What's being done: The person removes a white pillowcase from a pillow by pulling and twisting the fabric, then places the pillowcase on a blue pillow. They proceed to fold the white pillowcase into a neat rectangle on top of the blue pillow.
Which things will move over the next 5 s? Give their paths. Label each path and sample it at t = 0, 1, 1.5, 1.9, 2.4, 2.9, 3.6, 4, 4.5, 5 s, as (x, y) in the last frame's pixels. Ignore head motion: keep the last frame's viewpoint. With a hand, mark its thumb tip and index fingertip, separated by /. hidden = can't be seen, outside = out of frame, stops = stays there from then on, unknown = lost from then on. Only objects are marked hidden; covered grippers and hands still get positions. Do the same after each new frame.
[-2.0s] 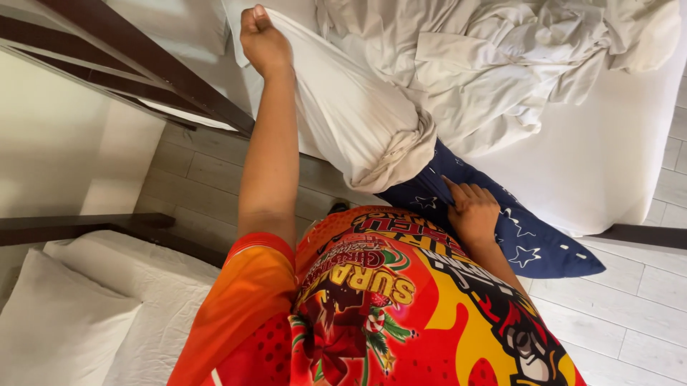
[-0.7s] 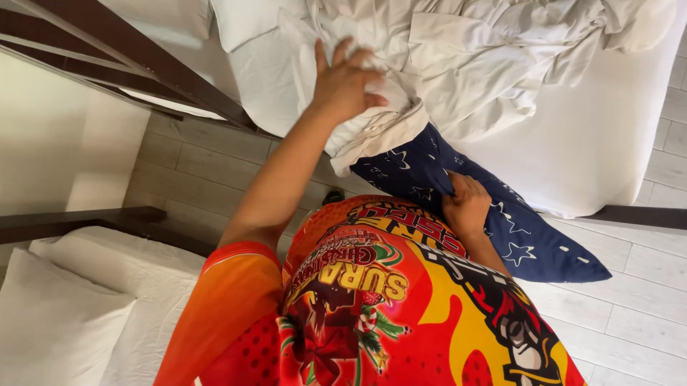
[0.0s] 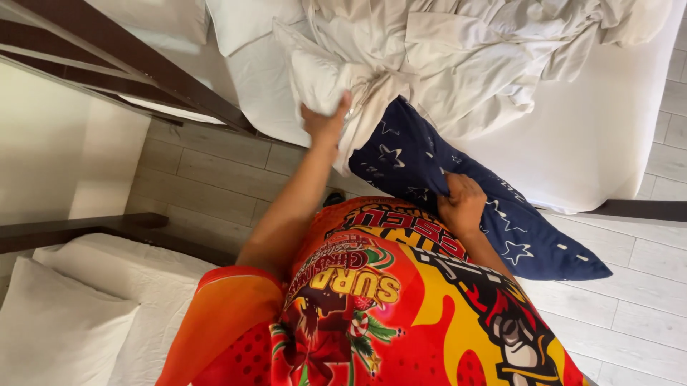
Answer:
white pillowcase: (341, 94) (387, 88) (427, 62) (413, 79) (381, 93) (368, 98) (364, 102) (360, 116) (387, 121) (316, 57)
navy star-patterned pillow: (462, 195) (457, 185) (522, 144) (489, 171) (479, 170) (480, 169) (477, 169) (474, 177) (452, 188) (444, 141)
left hand: (346, 90)/(299, 97) (346, 106)/(333, 86) (331, 90)/(311, 66) (368, 68)/(371, 61) (392, 60)/(363, 18) (335, 41)/(335, 39) (359, 31)/(361, 31) (376, 65)/(355, 49) (394, 63)/(382, 54) outside
right hand: (440, 182)/(441, 180) (491, 116)/(491, 127) (544, 100)/(539, 109) (506, 143)/(503, 140) (473, 162)/(472, 155) (460, 170)/(460, 177) (452, 177)/(452, 179) (445, 178)/(449, 180) (437, 149)/(444, 141) (492, 161)/(498, 150)

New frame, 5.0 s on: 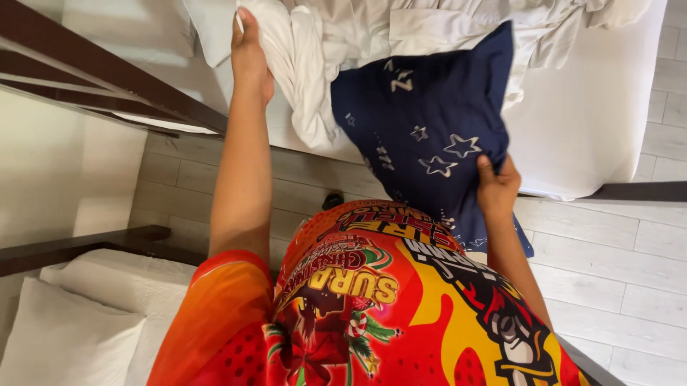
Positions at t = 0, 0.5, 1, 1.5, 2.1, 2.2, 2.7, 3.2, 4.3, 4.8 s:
white pillowcase: (298, 66) (332, 77) (461, 68) (483, 97) (399, 80) (392, 76) (378, 104) (414, 130) (354, 125) (370, 129)
navy star-patterned pillow: (435, 139) (536, 130) (560, 133) (556, 123) stops
left hand: (238, 13)/(242, 11) (281, 49)/(305, 43) (425, 36)/(441, 34) (460, 70)/(477, 61) (287, 55)/(312, 31) (274, 57)/(298, 35) (280, 74)/(264, 55) (398, 106)/(393, 103) (309, 78)/(306, 55) (368, 118)/(374, 114)
right hand: (479, 159)/(485, 147) (677, 117)/(659, 102) outside (515, 87)/(539, 71) (519, 72)/(510, 65) (524, 68)/(511, 58) (485, 75)/(477, 62) (420, 101)/(426, 95) (396, 111)/(401, 106) (325, 193)/(306, 166)

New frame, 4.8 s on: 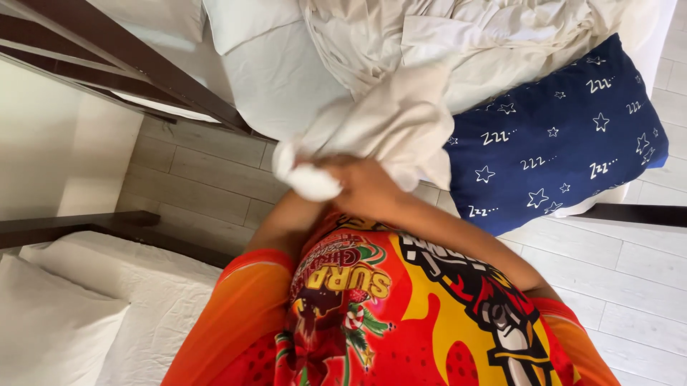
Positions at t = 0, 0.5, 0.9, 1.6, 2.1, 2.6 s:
white pillowcase: (381, 131) (361, 117) (397, 127) (405, 157) (390, 157) (406, 99)
left hand: (378, 120)/(384, 116) (359, 91)/(363, 84) (284, 70)/(289, 65) (414, 151)/(418, 134) (357, 130)/(363, 117) (298, 66)/(292, 55)
right hand: (333, 191)/(316, 163) (372, 141)/(379, 115) (510, 113)/(506, 118) (430, 158)/(430, 151) (445, 181)/(455, 162) (525, 90)/(529, 97)

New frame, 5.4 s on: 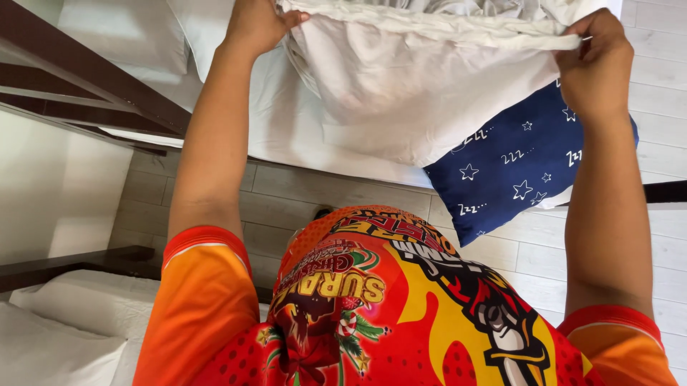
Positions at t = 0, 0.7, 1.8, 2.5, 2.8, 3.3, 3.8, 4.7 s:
white pillowcase: (424, 75) (420, 108) (440, 130) (399, 160) (401, 156) (393, 158) (399, 157) (400, 155)
left hand: (303, 15)/outside (409, 52)/(441, 28) (404, 93)/(399, 82) (392, 126)/(395, 124) (398, 123)/(394, 122) (395, 115)/(394, 134) (396, 122)/(394, 140) (402, 122)/(397, 123)
right hand: (560, 51)/(567, 39) (444, 95)/(470, 33) (480, 98)/(501, 74) (409, 130)/(405, 141) (402, 132)/(402, 136) (422, 129)/(406, 128) (416, 134)/(403, 133) (418, 139)/(409, 138)

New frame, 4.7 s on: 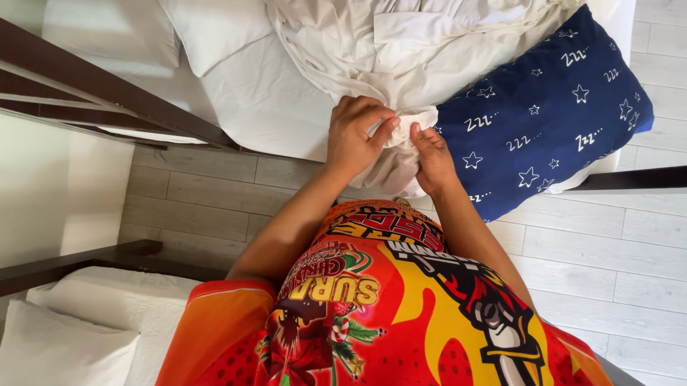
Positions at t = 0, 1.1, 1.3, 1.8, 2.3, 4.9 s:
white pillowcase: (399, 150) (385, 151) (384, 143) (417, 69) (431, 115) (423, 104)
left hand: (399, 119)/(394, 119) (380, 113)/(372, 108) (302, 81)/(304, 71) (155, 16)/(161, 11) (445, 97)/(437, 45) (375, 14)/outside
right hand: (419, 130)/(409, 129) (406, 131)/(402, 136) (462, 123)/(471, 113) (671, 63)/(663, 69) (446, 65)/(445, 68) (503, 63)/(467, 65)

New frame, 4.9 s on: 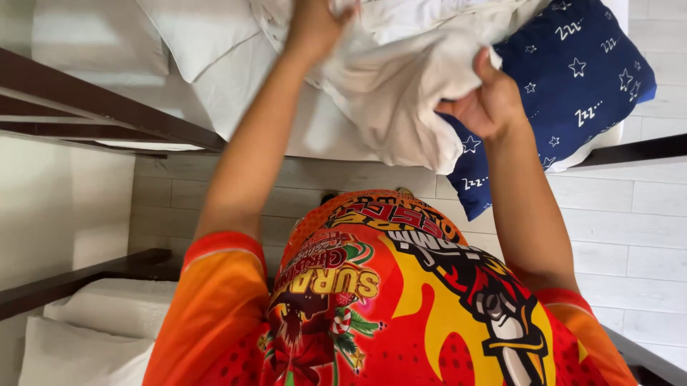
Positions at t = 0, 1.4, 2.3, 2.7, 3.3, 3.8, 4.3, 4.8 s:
white pillowcase: (408, 96) (397, 122) (388, 120) (394, 120) (395, 124) (396, 124) (397, 129) (388, 127)
left hand: (352, 9)/outside (387, 87)/(388, 96) (367, 99)/(368, 105) (382, 110)/(373, 96) (390, 124)/(386, 109) (386, 124)/(383, 121) (390, 127)/(389, 121) (371, 104)/(370, 102)
right hand: (485, 48)/(449, 53) (397, 101)/(424, 119) (407, 109)/(400, 108) (420, 106)/(406, 102) (405, 116)/(398, 109) (413, 114)/(402, 110) (409, 116)/(398, 112) (397, 122)/(392, 117)

